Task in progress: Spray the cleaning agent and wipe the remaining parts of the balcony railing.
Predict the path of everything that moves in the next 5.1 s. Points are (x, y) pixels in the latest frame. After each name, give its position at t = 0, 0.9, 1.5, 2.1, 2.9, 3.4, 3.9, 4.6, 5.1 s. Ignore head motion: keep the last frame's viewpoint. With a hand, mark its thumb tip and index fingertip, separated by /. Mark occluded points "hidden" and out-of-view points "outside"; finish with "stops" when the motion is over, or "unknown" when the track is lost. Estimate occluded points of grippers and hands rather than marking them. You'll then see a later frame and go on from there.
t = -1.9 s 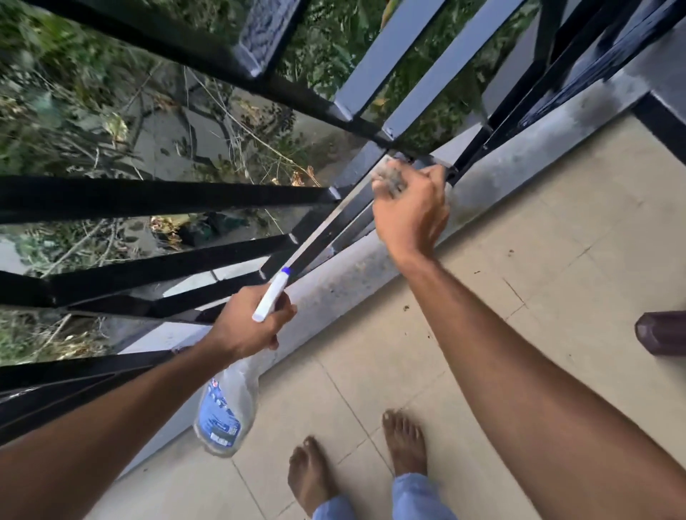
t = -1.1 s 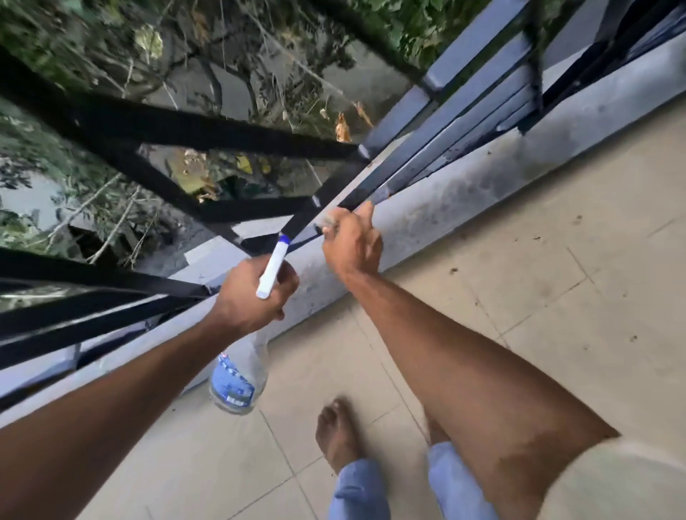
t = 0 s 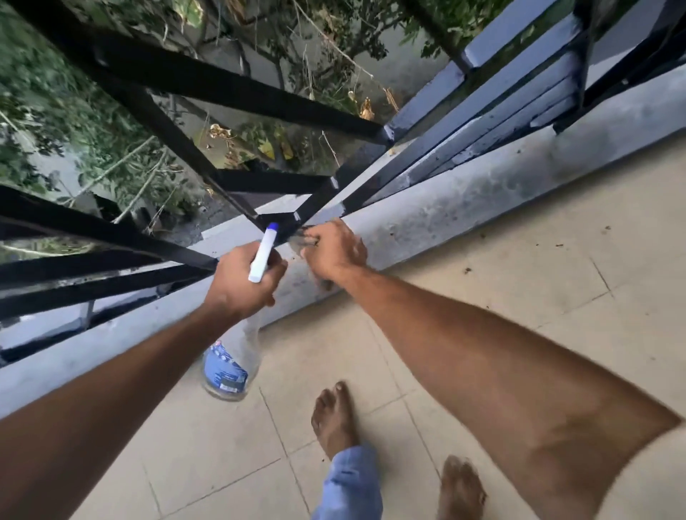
clear spray bottle with blue label: (238, 338) (413, 233) (461, 213) (419, 232) (384, 260) (363, 274) (344, 290) (324, 306) (337, 301)
gray-brown cleaning rag: (305, 244) (541, 129) (589, 122) (542, 129) (519, 132) (498, 143) (457, 165) (374, 206) (374, 212)
left hand: (277, 262)/(274, 274) (475, 166)/(469, 178) (534, 132)/(522, 142) (490, 156)/(480, 162) (445, 189)/(435, 196) (419, 206)/(411, 202) (392, 221)/(379, 227) (352, 249)/(347, 243) (379, 235)/(357, 237)
right hand: (303, 242)/(304, 235) (544, 114)/(569, 90) (589, 113)/(620, 90) (541, 122)/(567, 92) (513, 128)/(538, 101) (491, 147)/(505, 118) (450, 167)/(455, 143) (372, 208)/(375, 205) (372, 217)/(369, 202)

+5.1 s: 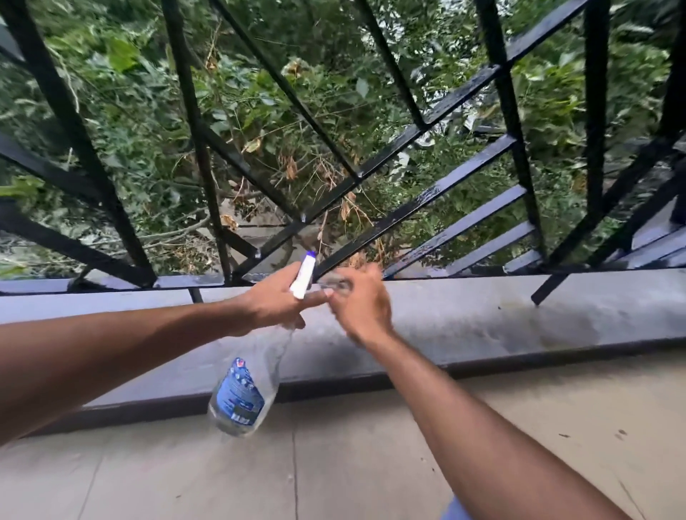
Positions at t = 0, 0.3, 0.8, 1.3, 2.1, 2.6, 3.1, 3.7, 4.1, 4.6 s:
clear spray bottle with blue label: (257, 359) (276, 362) (316, 350) (343, 335) (379, 330) (372, 334) (438, 312) (431, 334) (399, 343) (353, 357)
gray-brown cleaning rag: (338, 285) (367, 275) (430, 238) (438, 236) (448, 235) (459, 248) (557, 268) (542, 270) (519, 278) (486, 281)
left hand: (333, 291)/(309, 288) (343, 276)/(336, 282) (371, 257)/(361, 278) (400, 256)/(389, 270) (445, 243)/(427, 259) (443, 255)/(435, 267) (508, 248)/(500, 245) (496, 264)/(488, 276) (460, 277)/(451, 285) (423, 295)/(410, 304)
right hand: (334, 289)/(335, 275) (372, 281)/(378, 269) (440, 246)/(438, 237) (448, 236)/(450, 231) (450, 239)/(451, 234) (453, 250)/(453, 230) (561, 261)/(578, 246) (542, 265)/(555, 248) (516, 273)/(526, 258) (482, 278)/(490, 264)

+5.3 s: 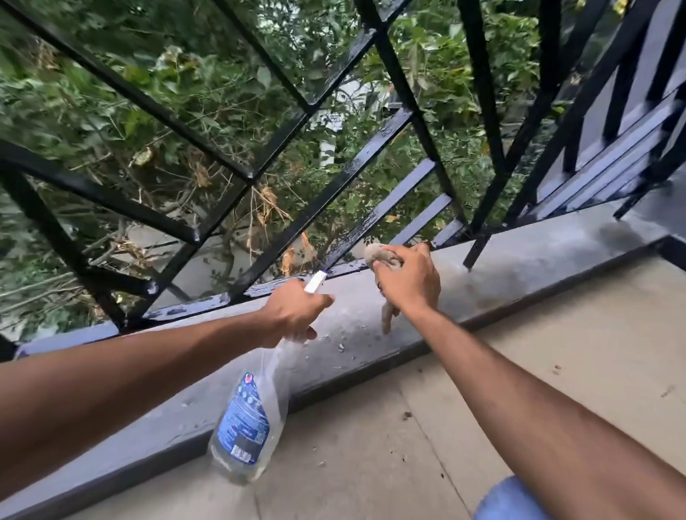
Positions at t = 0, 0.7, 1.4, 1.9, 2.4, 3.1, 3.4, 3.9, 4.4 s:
clear spray bottle with blue label: (264, 386) (265, 376) (306, 354) (326, 339) (331, 334) (333, 340) (347, 340) (397, 322) (399, 320)
gray-brown cleaning rag: (382, 261) (347, 301) (398, 241) (401, 236) (402, 235) (436, 213) (435, 243) (468, 262) (475, 257)
left hand: (330, 297)/(314, 306) (324, 292)/(316, 297) (362, 276)/(352, 279) (382, 264)/(375, 268) (387, 255)/(380, 259) (388, 267)/(379, 266) (408, 275)/(405, 277) (446, 255)/(443, 258) (446, 248)/(442, 255)
right hand: (378, 259)/(384, 246) (337, 277)/(339, 275) (403, 242)/(405, 235) (402, 238)/(413, 228) (408, 235)/(410, 230) (436, 215)/(441, 200) (434, 241)/(438, 224) (476, 248)/(487, 244) (479, 239)/(486, 239)

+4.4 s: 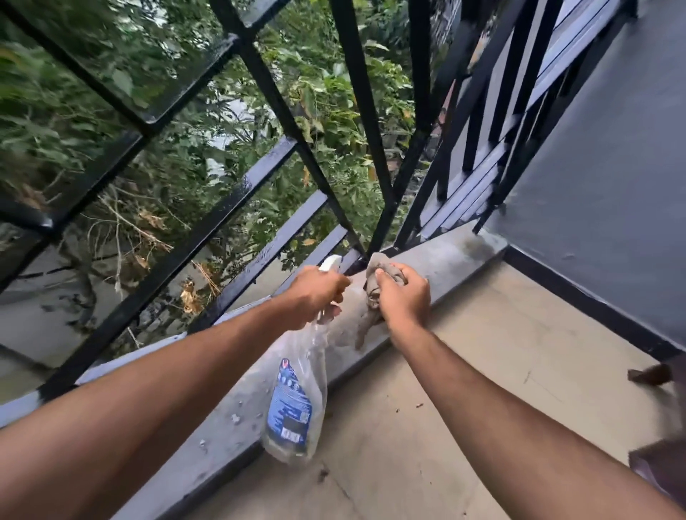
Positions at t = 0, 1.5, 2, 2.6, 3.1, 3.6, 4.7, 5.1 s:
clear spray bottle with blue label: (303, 372) (256, 410) (275, 396) (285, 384) (284, 381) (288, 386) (326, 368) (338, 361)
gray-brown cleaning rag: (375, 288) (315, 297) (328, 284) (333, 278) (348, 261) (335, 278) (373, 302) (378, 298)
left hand: (347, 283)/(344, 292) (299, 315)/(299, 321) (318, 305)/(317, 307) (326, 293)/(324, 296) (323, 294)/(319, 294) (327, 301)/(324, 303) (357, 289)/(351, 301) (369, 285)/(365, 296)
right hand: (378, 269)/(383, 269) (305, 292)/(307, 283) (331, 286)/(335, 282) (342, 275)/(345, 271) (359, 260)/(357, 260) (339, 281)/(336, 274) (377, 286)/(382, 280) (380, 286)/(383, 279)

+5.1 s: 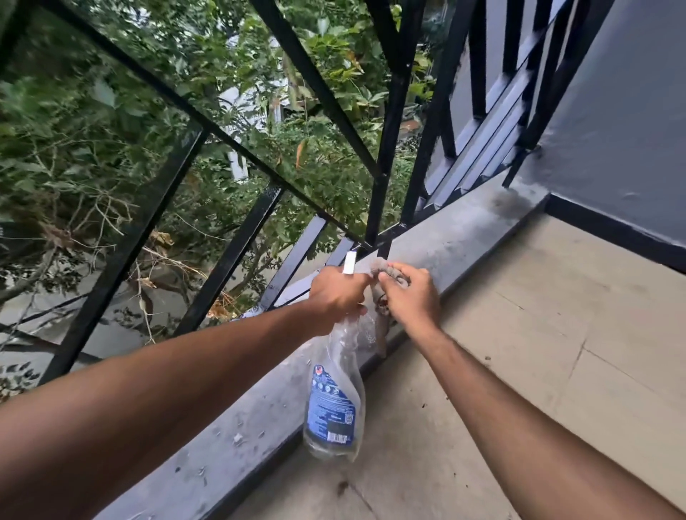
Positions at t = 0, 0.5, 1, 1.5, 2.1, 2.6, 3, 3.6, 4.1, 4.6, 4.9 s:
clear spray bottle with blue label: (339, 368) (325, 371) (317, 375) (323, 374) (324, 374) (335, 364) (286, 379) hidden hidden hidden hidden
gray-brown cleaning rag: (383, 287) (358, 267) (358, 273) (358, 267) (362, 270) (370, 293) (378, 315) hidden hidden hidden hidden
left hand: (366, 277)/(362, 290) (349, 279)/(351, 288) (343, 283)/(342, 290) (353, 279)/(356, 285) (353, 281)/(357, 285) (368, 279)/(369, 291) (338, 278)/(326, 282) unknown
right hand: (383, 274)/(386, 264) (353, 261)/(352, 259) (359, 260)/(355, 253) (353, 276)/(362, 284) (351, 273)/(362, 279) (355, 261)/(362, 268) (348, 282)/(348, 282) unknown

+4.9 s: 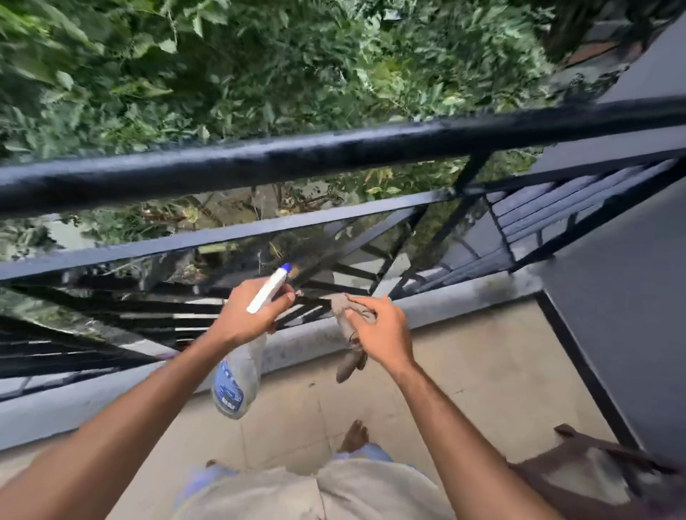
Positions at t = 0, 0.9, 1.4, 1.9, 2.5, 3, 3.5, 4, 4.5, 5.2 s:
clear spray bottle with blue label: (242, 361) (405, 277) (413, 265) (398, 264) (401, 263) (385, 274) (400, 273) (393, 274) (419, 264) (433, 268)
gray-brown cleaning rag: (350, 327) (483, 226) (488, 194) (463, 183) (464, 182) (460, 188) (466, 185) (459, 185) (461, 182) (500, 181)
left hand: (289, 296)/(288, 304) (451, 214)/(444, 232) (467, 201)/(454, 220) (443, 207)/(436, 216) (447, 205)/(440, 214) (432, 216)/(426, 223) (445, 214)/(439, 220) (436, 223)/(425, 215) (469, 202)/(445, 200) (477, 209)/(452, 206)
right hand: (348, 314)/(345, 299) (492, 218)/(498, 204) (495, 183)/(508, 166) (471, 171)/(476, 174) (470, 172)/(472, 177) (471, 173)/(474, 177) (474, 174)/(479, 182) (471, 171)/(477, 179) (472, 170)/(476, 179) (493, 178)/(514, 164)

